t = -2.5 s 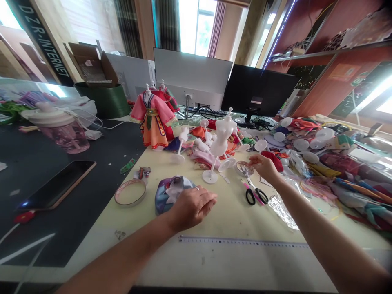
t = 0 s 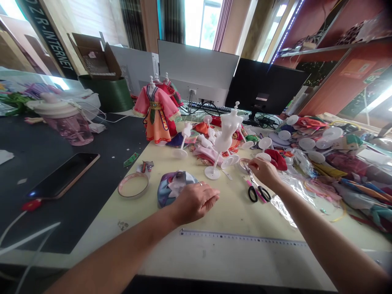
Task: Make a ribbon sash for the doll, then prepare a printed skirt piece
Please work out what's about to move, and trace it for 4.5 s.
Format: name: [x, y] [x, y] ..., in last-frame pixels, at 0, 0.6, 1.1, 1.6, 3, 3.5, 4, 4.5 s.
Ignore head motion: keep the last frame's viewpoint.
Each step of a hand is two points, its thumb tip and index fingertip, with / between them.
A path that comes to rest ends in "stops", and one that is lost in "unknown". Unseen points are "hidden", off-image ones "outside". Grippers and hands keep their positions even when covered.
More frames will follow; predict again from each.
blue and purple printed fabric piece: [175, 187] [175, 187] [175, 187] [175, 187] [201, 177] [205, 180] [202, 176] [199, 177]
left hand: [217, 197]/[220, 194] [217, 197]/[220, 194] [185, 161]/[189, 157] [178, 158]/[180, 156] [150, 145]/[147, 140] [198, 175]/[196, 178] unknown

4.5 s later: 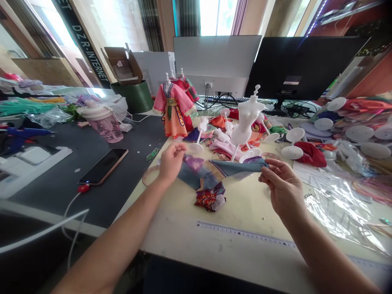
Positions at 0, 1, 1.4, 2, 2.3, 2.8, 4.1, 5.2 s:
blue and purple printed fabric piece: [214, 171] [215, 165] [213, 165] [212, 186] [200, 176] [201, 177] [214, 178] [196, 166]
left hand: [187, 149]/[186, 146] [190, 150]/[189, 153] [183, 148]/[184, 148] [205, 167]/[210, 158] [231, 197]/[224, 199] [226, 186]/[220, 192] unknown
right hand: [262, 167]/[266, 161] [262, 167]/[256, 161] [250, 175]/[250, 176] [235, 192]/[237, 195] [234, 191]/[236, 194] [230, 194]/[231, 196] [245, 187]/[243, 185] [238, 191]/[233, 184]

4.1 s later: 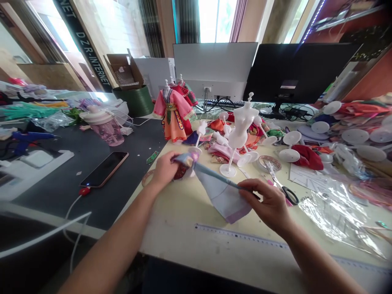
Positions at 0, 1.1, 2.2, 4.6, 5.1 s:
blue and purple printed fabric piece: [211, 181] [195, 169] [193, 161] [181, 172] [181, 172]
blue and orange skirt piece with red border: hidden hidden hidden [327, 206] [280, 174]
small cream floral fabric piece: hidden hidden hidden [232, 245] [228, 209]
right hand: [242, 190]/[239, 187] [235, 194]/[230, 187] [250, 204]/[247, 197] outside [367, 149]/[378, 139]

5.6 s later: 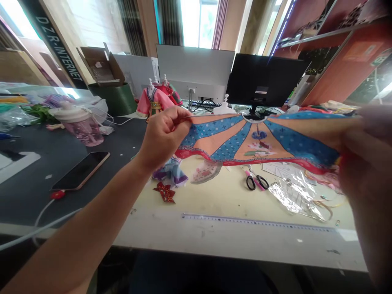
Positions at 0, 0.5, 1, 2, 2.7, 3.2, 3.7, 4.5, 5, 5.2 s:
blue and orange skirt piece with red border: [257, 140] [198, 226] [198, 226] [198, 224] [198, 225] [188, 232] [199, 185] [214, 210] [209, 213] [214, 218]
small cream floral fabric piece: [206, 171] [211, 186] [214, 196] hidden hidden hidden hidden hidden hidden hidden
left hand: [190, 122]/[193, 123] [170, 202]/[175, 210] [168, 205]/[174, 212] [167, 211]/[176, 208] [198, 180]/[207, 181] [201, 161]/[210, 163] [157, 141]/[168, 140] [179, 181]/[182, 178] [192, 184]/[192, 183] [189, 184]/[190, 184]
right hand: [341, 133]/[367, 102] [233, 289]/outside [216, 187]/[218, 191] unknown

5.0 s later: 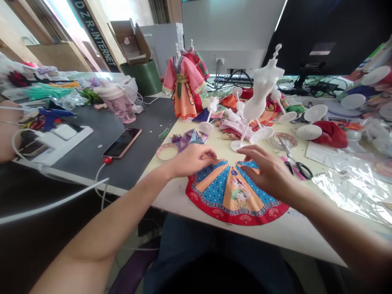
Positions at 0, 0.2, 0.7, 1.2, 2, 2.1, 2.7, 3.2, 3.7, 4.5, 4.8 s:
blue and purple printed fabric piece: [189, 139] [189, 139] [189, 139] [195, 145] [193, 129] stops
blue and orange skirt piece with red border: [236, 192] [241, 198] [245, 193] [246, 190] [245, 189] [246, 187] [245, 186] [233, 191] [234, 189] [232, 197] [232, 197]
left hand: [219, 162]/[218, 161] [217, 161]/[217, 161] [189, 160]/[192, 164] [200, 155]/[204, 150] [189, 131]/[192, 125] [189, 130]/[191, 118] [209, 149]/[211, 136] [207, 167]/[205, 159] [255, 223]/[261, 193] [246, 223]/[256, 199] [245, 223]/[256, 199]
right hand: [243, 165]/[237, 152] [226, 181]/[220, 180] [229, 192]/[222, 195] [229, 191]/[223, 196] [228, 193]/[222, 195] [229, 193]/[219, 189] [229, 200]/[214, 173] [237, 183]/[229, 162] [303, 155]/[300, 159] [291, 162]/[296, 159] [296, 161]/[304, 157]

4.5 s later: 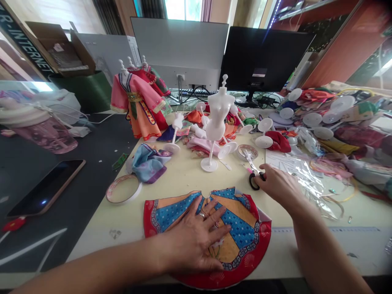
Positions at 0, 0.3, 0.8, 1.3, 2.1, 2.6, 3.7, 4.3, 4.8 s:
black-handled scissors: [255, 173] [259, 171] [265, 171] stops
slim pink craft tool: [251, 173] [251, 173] [251, 173] [248, 173] [221, 189] [221, 190] [219, 190] [219, 192] [219, 207]
left hand: [226, 271]/[232, 228] [225, 271]/[232, 228] [225, 269]/[232, 228] [225, 265]/[231, 224] [214, 187]/[212, 187] [202, 179]/[204, 184] [205, 186]/[208, 185] [203, 187]/[208, 189] [213, 196]/[210, 172]
right hand: [256, 175]/[259, 170] [259, 173]/[265, 167] [268, 173]/[268, 167] [252, 174]/[248, 173] [227, 192]/[221, 188] [226, 193]/[219, 191] [223, 195]/[217, 193] [221, 196]/[216, 194] [215, 209]/[208, 195]

